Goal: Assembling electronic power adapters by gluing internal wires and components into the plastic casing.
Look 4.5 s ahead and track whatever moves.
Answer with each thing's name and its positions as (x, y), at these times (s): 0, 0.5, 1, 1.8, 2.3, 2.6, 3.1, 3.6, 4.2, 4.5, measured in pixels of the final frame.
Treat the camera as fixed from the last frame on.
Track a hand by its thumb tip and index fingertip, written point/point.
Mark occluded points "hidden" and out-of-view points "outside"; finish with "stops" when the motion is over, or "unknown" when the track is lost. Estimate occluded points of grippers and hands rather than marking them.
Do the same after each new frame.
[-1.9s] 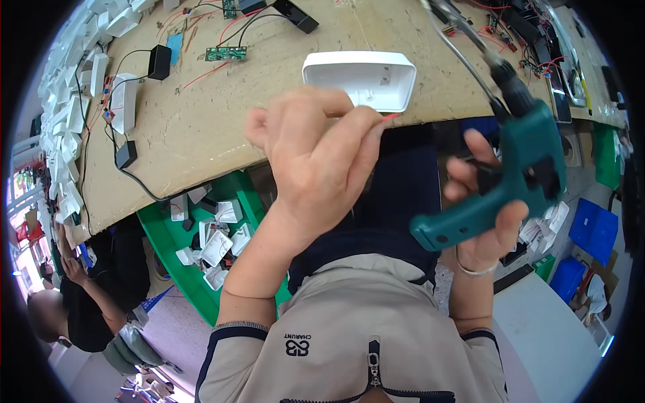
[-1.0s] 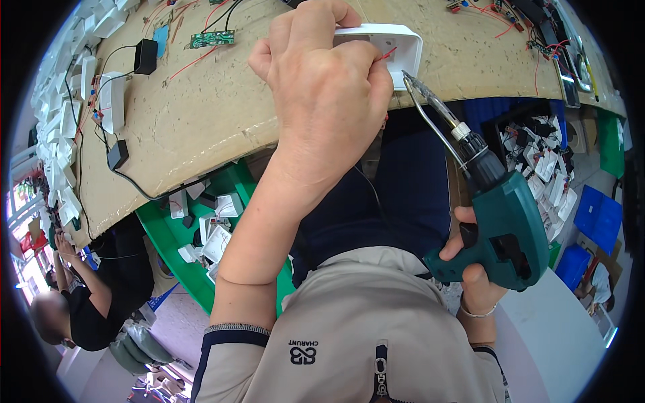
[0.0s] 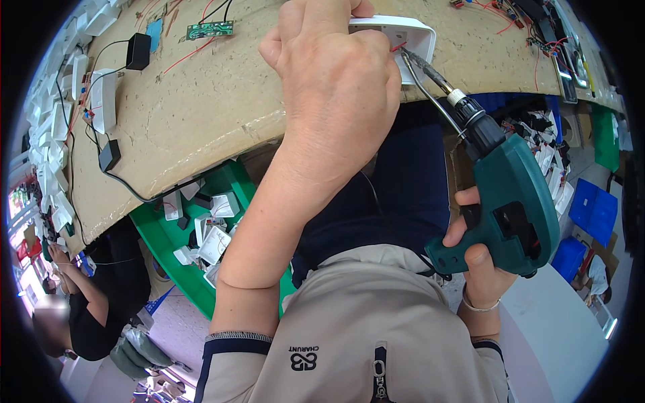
teal soldering gun: (512, 186) (510, 182) (504, 189) (504, 186) (502, 191) (511, 217) (560, 197) (499, 77) (509, 82) (514, 86)
circuit board with red wires: (396, 48) (396, 48) (400, 46) (400, 46) (400, 47) (398, 46) (401, 48) (398, 48) (409, 70) (402, 50)
left hand: (403, 36)/(405, 34) (384, 54)/(387, 47) (388, 54)/(387, 50) (390, 56)/(385, 53) (389, 56)/(384, 53) (388, 56)/(381, 55) (389, 56)/(388, 53) (387, 58)/(384, 45) (383, 74)/(394, 73) (386, 56)/(386, 51)
right hand: (476, 251)/(488, 176) (468, 253)/(481, 187) (452, 260)/(468, 199) (456, 259)/(474, 191) (455, 266)/(479, 186) (464, 290)/(486, 204) (535, 264)/(522, 156) (537, 117)/(466, 50) unknown

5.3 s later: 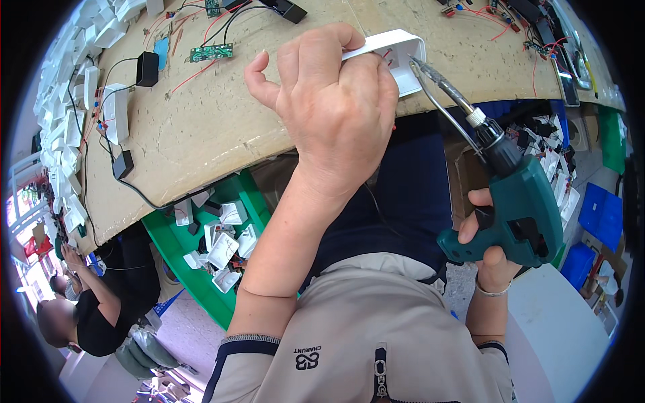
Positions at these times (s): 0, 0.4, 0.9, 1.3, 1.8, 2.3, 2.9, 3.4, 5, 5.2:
teal soldering gun: (520, 199) (511, 181) (512, 174) (514, 177) (511, 178) (513, 181) (510, 179) (527, 210) (548, 178) (549, 168)
white plastic casing: hidden hidden hidden hidden hidden hidden hidden hidden (109, 21) outside
left hand: (377, 66)/(371, 66) (377, 66)/(372, 65) (376, 66)/(371, 64) (377, 65)/(372, 64) (375, 65)/(372, 65) (375, 65)/(370, 64) (375, 66)/(370, 64) (377, 67)/(374, 62) (111, 56)/(120, 49) outside
right hand: (495, 260)/(495, 181) (486, 242)/(488, 169) (483, 235)/(487, 167) (482, 236)/(487, 174) (476, 239)/(490, 167) (475, 242)/(493, 166) (473, 239)/(491, 166) (487, 270)/(497, 188) (522, 248)/(530, 162) (528, 228)/(531, 151)

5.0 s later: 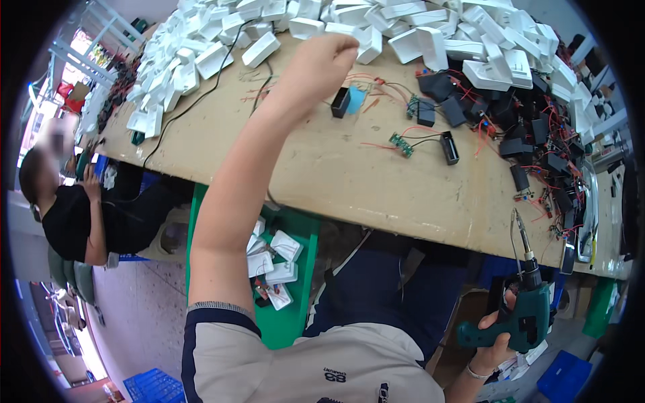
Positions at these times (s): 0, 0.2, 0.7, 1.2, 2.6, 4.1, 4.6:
teal soldering gun: (530, 305) (532, 301) (537, 306) (535, 321) (469, 230) (504, 241) (516, 250)
white plastic casing: (370, 45) (384, 39) (459, 146) (451, 199) stops
circuit board with red wires and black battery holder: (402, 145) (402, 145) (402, 145) (402, 145) (391, 199) (431, 232) (442, 249)
left hand: (354, 72)/(352, 70) (387, 51)/(372, 42) (431, 179)/(438, 178) (407, 176)/(419, 173) (391, 185)/(399, 185) (440, 241)/(443, 237) (442, 259)/(441, 255)
right hand: (505, 338)/(522, 297) (511, 327)/(525, 292) (514, 329)/(531, 293) (511, 343)/(530, 305) (479, 273)/(442, 198) (513, 274)/(477, 224) (473, 270)/(505, 233)

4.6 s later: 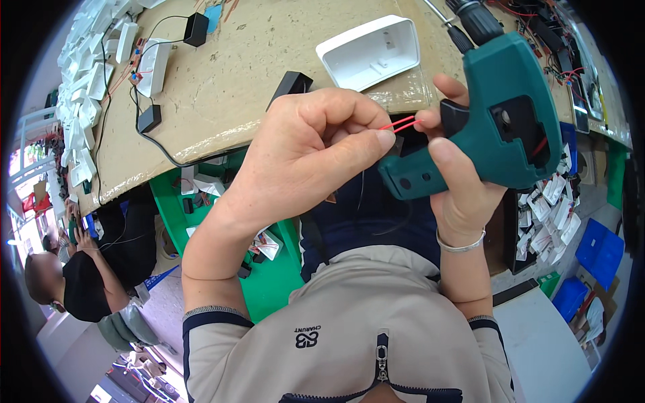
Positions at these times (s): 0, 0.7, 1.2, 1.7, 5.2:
teal soldering gun: (506, 96) (530, 101) (488, 77) (545, 199) (505, 158)
circuit board with red wires and black battery holder: (393, 127) (397, 118) (389, 94) (383, 83) hidden
left hand: (379, 143)/(379, 136) (378, 122)/(375, 118) (380, 92)/(380, 81) (369, 83)/(369, 74) unknown
right hand: (441, 144)/(476, 75) (485, 132)/(499, 68) (467, 108)/(455, 56) (499, 236)/(506, 168) (465, 212)/(486, 158)

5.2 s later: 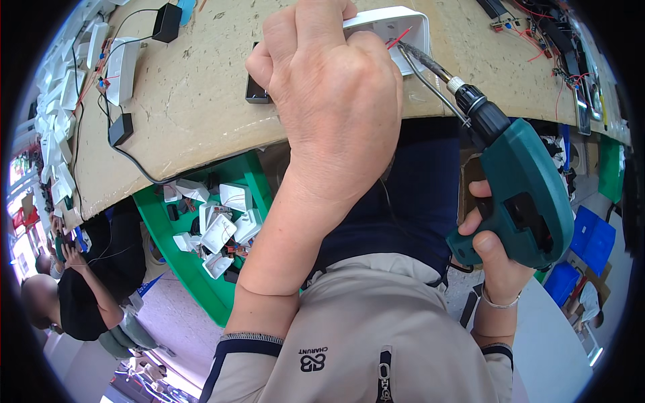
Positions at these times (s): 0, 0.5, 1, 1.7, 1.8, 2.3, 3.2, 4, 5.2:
teal soldering gun: (522, 173) (526, 183) (555, 226) (553, 219) (553, 218) (539, 217) (521, 187) (519, 167) (518, 164)
circuit board with red wires and black battery holder: hidden hidden (397, 55) (403, 56) (394, 55) (390, 45) (394, 27) (390, 27) (386, 27)
right hand: (480, 234)/(498, 168) (486, 243)/(506, 172) (508, 278)/(522, 202) (515, 273)/(533, 196) (514, 274)/(531, 197) (499, 271)/(512, 198) (476, 241)/(496, 170) (471, 222)/(492, 157) (468, 222)/(488, 168)

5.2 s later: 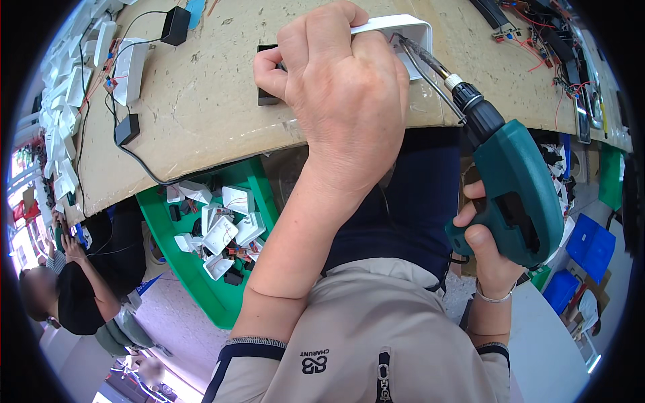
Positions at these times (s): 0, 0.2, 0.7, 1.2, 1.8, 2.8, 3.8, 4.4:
teal soldering gun: (515, 173) (516, 173) (515, 172) (510, 176) (512, 176) (524, 200) (550, 202) (567, 191)
white plastic casing: (389, 43) (390, 43) (391, 45) (389, 44) (388, 44) (385, 43) (399, 52) (163, 225)
circuit board with red wires and black battery holder: (391, 39) (392, 39) (393, 41) (391, 40) (389, 40) (389, 38) hidden (169, 233)
left hand: (406, 36)/(401, 31) (406, 37)/(399, 31) (406, 39)/(399, 31) (393, 37)/(386, 28) (404, 38)/(396, 31) (403, 38)/(395, 30) (387, 90)/(362, 24) (158, 233)/(159, 206)
right hand: (465, 229)/(486, 177) (463, 230)/(485, 175) (462, 226)/(479, 186) (457, 229)/(479, 188) (458, 232)/(491, 167) (475, 252)/(502, 180) (515, 238)/(526, 187) (538, 214)/(538, 166)

